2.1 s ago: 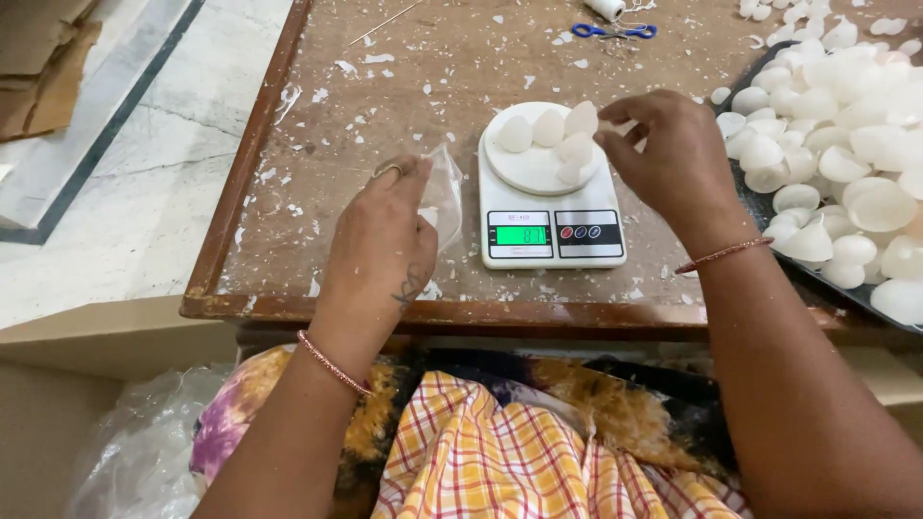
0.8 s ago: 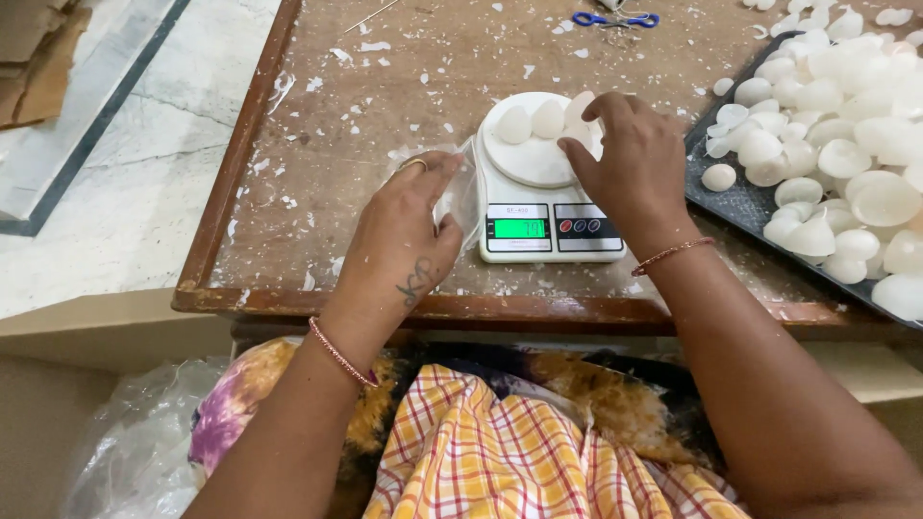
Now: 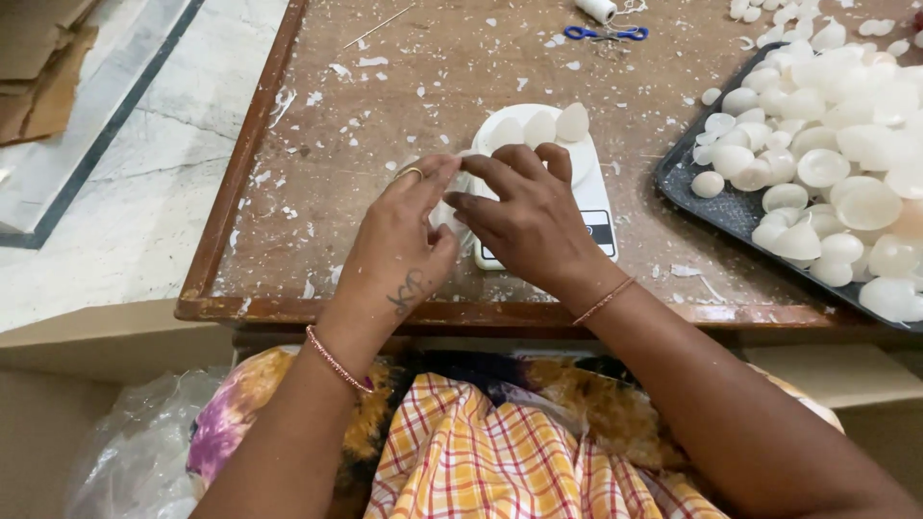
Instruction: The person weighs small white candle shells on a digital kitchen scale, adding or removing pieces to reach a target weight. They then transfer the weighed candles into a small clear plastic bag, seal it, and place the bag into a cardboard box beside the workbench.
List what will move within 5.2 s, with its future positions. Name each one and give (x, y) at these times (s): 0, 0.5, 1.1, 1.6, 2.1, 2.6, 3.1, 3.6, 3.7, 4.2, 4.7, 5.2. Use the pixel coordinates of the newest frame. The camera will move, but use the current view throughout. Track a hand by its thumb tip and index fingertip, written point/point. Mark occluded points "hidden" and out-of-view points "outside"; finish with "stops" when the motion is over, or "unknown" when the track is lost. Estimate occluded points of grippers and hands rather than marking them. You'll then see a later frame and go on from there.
small clear zip bag: (454, 209) (460, 205) (458, 200) (460, 225) (418, 198) (439, 207) (446, 227) (446, 235) (448, 227) (455, 223) (440, 225) (412, 241)
white candle shell: (514, 181) (449, 219) hidden hidden hidden hidden hidden hidden hidden hidden hidden hidden
white candle shell: (573, 123) (571, 122) (462, 191) hidden hidden hidden hidden hidden hidden hidden hidden hidden
left hand: (441, 230)/(457, 157) (449, 231)/(461, 161) (449, 229)/(459, 146) (444, 233)/(467, 157) (399, 210)/(410, 135) (425, 232)/(442, 150) (446, 247)/(463, 155) (430, 232)/(449, 144) (424, 224)/(453, 169) (442, 237)/(455, 171) (417, 236)/(436, 150) (357, 187)/(368, 141)
right hand: (465, 215)/(457, 201) (577, 144)/(574, 89) (461, 219)/(472, 185) (457, 206)/(474, 204) (538, 133)/(537, 106) (543, 151)/(544, 116) (447, 231)/(454, 192) (461, 214)/(459, 213) (494, 161)/(488, 158) (530, 160)/(513, 125) (455, 219)/(437, 191) (475, 220)/(478, 200)

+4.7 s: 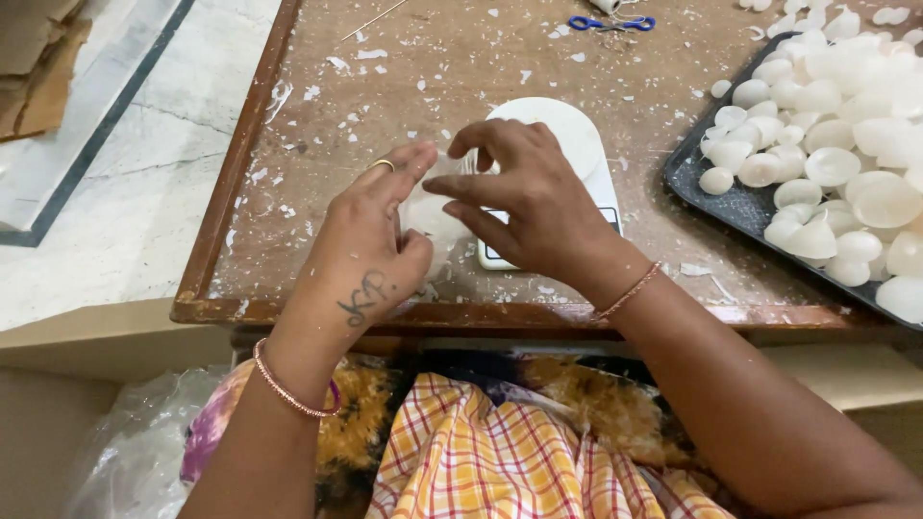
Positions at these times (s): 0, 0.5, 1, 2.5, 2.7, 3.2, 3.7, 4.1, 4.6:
small clear zip bag: (437, 223) (408, 240) (434, 241) (463, 253) (470, 253) (470, 245) (469, 248) stops
left hand: (414, 234)/(432, 146) (350, 185)/(361, 138) (411, 219)/(400, 201) (488, 210)/(476, 209) (489, 201)/(478, 205) (484, 200)/(476, 193) (478, 202)/(469, 193) (470, 200)/(464, 197) (469, 209)/(465, 206)
right hand: (452, 217)/(433, 188) (473, 217)/(475, 197) (502, 195)/(488, 160) (505, 207)/(515, 196) (505, 205)/(518, 195) (512, 200)/(518, 190) (506, 204)/(511, 190) (497, 208)/(503, 193) (493, 210)/(500, 196)

